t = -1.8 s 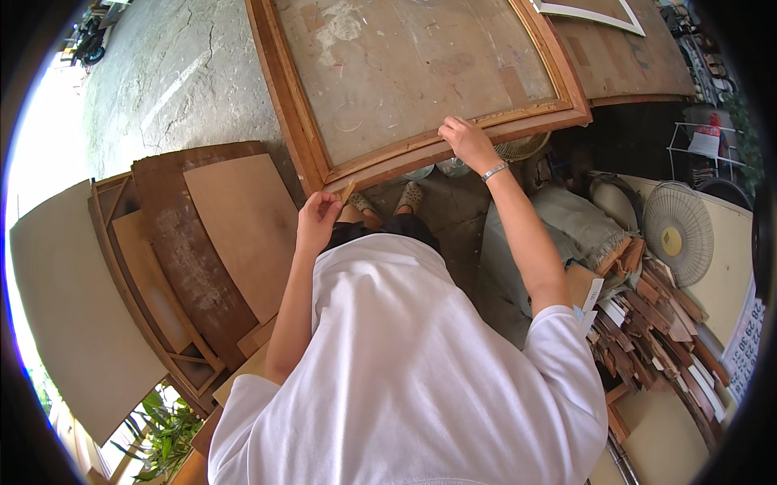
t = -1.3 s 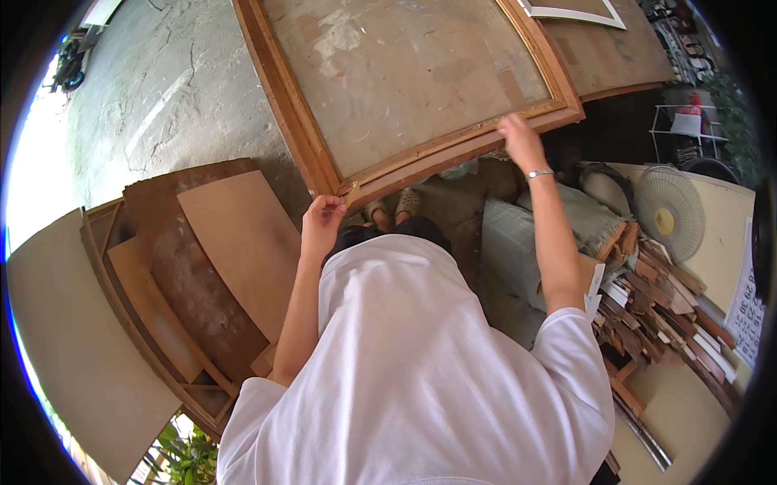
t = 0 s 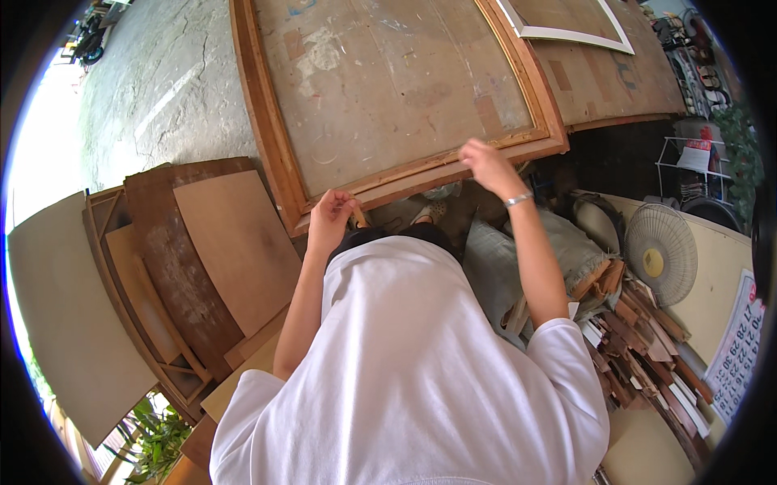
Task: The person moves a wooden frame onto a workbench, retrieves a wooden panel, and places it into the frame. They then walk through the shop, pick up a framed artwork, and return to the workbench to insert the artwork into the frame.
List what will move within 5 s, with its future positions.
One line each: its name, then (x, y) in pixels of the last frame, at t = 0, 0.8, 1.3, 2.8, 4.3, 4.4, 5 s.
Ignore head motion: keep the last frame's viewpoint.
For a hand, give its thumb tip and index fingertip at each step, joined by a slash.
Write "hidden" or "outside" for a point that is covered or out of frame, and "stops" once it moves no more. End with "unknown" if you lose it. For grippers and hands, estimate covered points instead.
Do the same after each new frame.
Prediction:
left hand: (351, 200)/(349, 201) (432, 169)/(434, 165) (482, 182)/(479, 176) (308, 259)/(320, 261) (228, 229)/(236, 235) (219, 204)/(226, 211) (166, 104)/(169, 109)
right hand: (471, 158)/(472, 157) (572, 216)/(575, 212) (503, 196)/(503, 190) (404, 165)/(403, 157) (202, 110)/(207, 103) (208, 99)/(213, 94) (251, 69)/(256, 85)

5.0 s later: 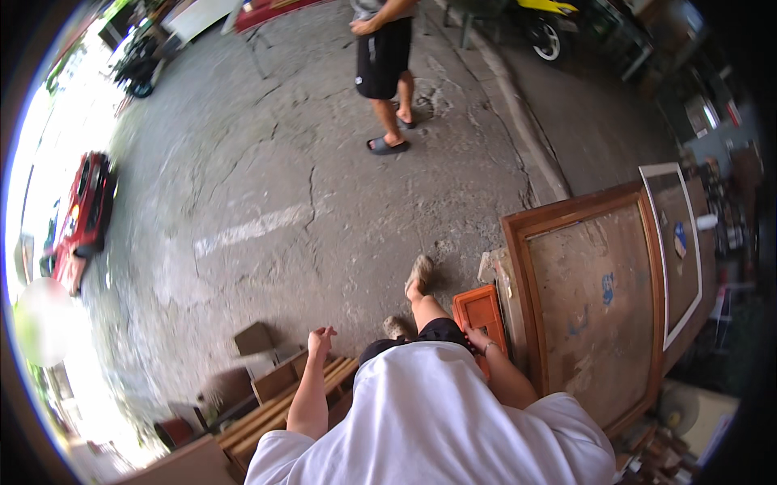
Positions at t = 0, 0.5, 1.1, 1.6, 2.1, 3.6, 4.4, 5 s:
left hand: (332, 327)/(335, 334) (362, 224)/(358, 232) (428, 104)/(425, 109) (503, 86)/(498, 90) (567, 76)/(563, 77) (677, 163)/(678, 171) (680, 182)/(680, 190) (682, 186)/(681, 194)
right hand: (463, 321)/(460, 336) (417, 164)/(416, 170) (488, 191)/(486, 201) (543, 166)/(529, 169) (581, 156)/(574, 159) (620, 143)/(613, 141) stops

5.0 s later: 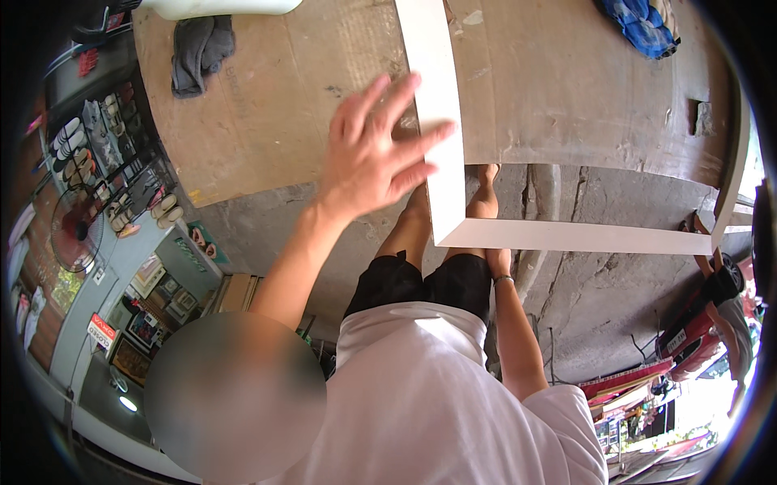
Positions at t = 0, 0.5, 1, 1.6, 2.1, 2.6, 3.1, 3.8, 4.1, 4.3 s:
left hand: (441, 169)/(452, 128) (445, 144)/(453, 103) (437, 231)/(446, 208) (444, 275)/(450, 244) (544, 272)/(554, 230) (599, 272)/(616, 232) (521, 258)/(536, 224) (384, 275)/(374, 272) (377, 292)/(384, 297) (372, 298)/(381, 301)
right hand: (492, 233)/(492, 233) (490, 235)/(493, 237) (499, 239)/(497, 245) (506, 254)/(503, 260) (509, 252)/(506, 257) (509, 257)/(506, 261) (513, 258)/(509, 260) (527, 263)/(525, 259) (552, 218)/(556, 213) (531, 211)/(535, 211)

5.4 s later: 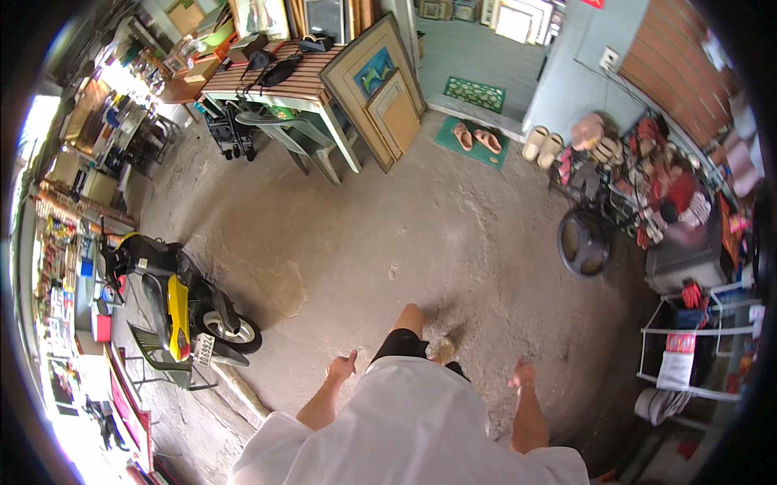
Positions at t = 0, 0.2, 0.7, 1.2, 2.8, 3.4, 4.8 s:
left hand: (356, 353)/(355, 368) (370, 329)/(373, 344) (374, 186)/(376, 195) (420, 144)/(418, 154) (425, 55)/(425, 59) (439, 28)/(439, 31) (450, 30)/(453, 34)
right hand: (517, 362)/(515, 370) (536, 266)/(531, 271) (501, 250)/(500, 255) (519, 146)/(517, 150) (498, 42)/(499, 47) (494, 62)/(494, 66) (491, 10)/(491, 14)

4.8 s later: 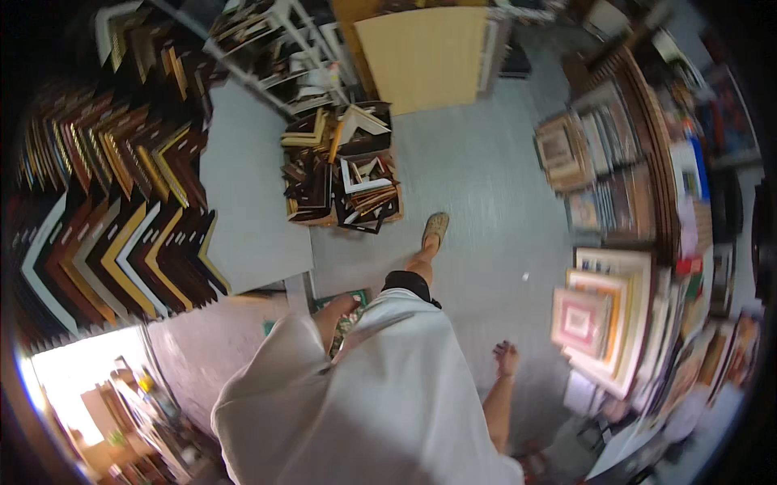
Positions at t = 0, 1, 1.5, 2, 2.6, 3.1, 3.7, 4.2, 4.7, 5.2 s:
left hand: (364, 298)/(362, 305) (428, 182)/(422, 193) (496, 80)/(489, 87) (480, 65)/(476, 72) (518, 48)/(511, 53) (572, 34)/(564, 36) (564, 24)/(554, 26) (571, 13)/(562, 18) (548, 19)/(539, 23) outside/(546, 4)
right hand: (510, 337)/(505, 336) (541, 222)/(535, 223) (587, 132)/(583, 137) (564, 120)/(562, 128) (562, 117)/(557, 124) (628, 90)/(621, 94) (625, 106)/(618, 104) (628, 109)/(622, 109) (621, 89)/(616, 89) (612, 51)/(607, 53)

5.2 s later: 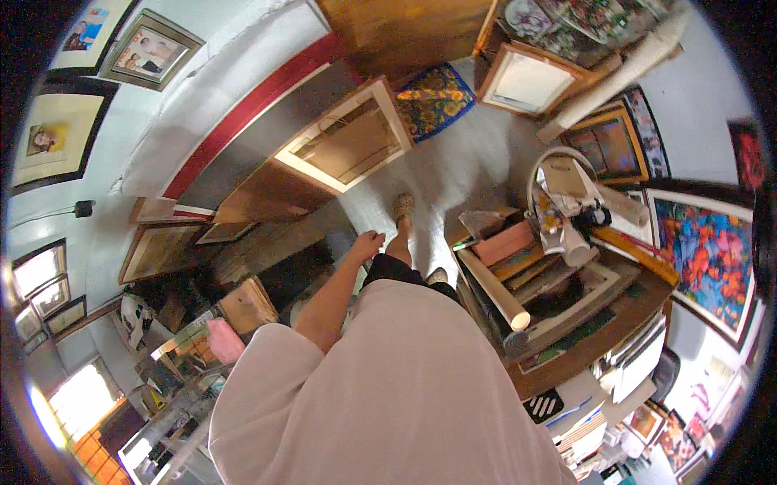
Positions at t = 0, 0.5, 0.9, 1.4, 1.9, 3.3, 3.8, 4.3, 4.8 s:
left hand: (383, 236)/(379, 242) (357, 201)/(357, 208) (359, 192)/(355, 197) (422, 92)/(417, 97) (486, 86)/(474, 87) (448, 254)/(452, 245) (422, 305)/(426, 298) (449, 425)/(445, 419) (459, 431)/(455, 426)
right hand: (488, 320)/(481, 321) (479, 276)/(478, 282) (471, 233)/(472, 241) (509, 210)/(503, 216) (455, 228)/(456, 232) (353, 235)/(354, 228) (391, 272)/(385, 263) (407, 361)/(401, 354) (384, 357)/(377, 350)

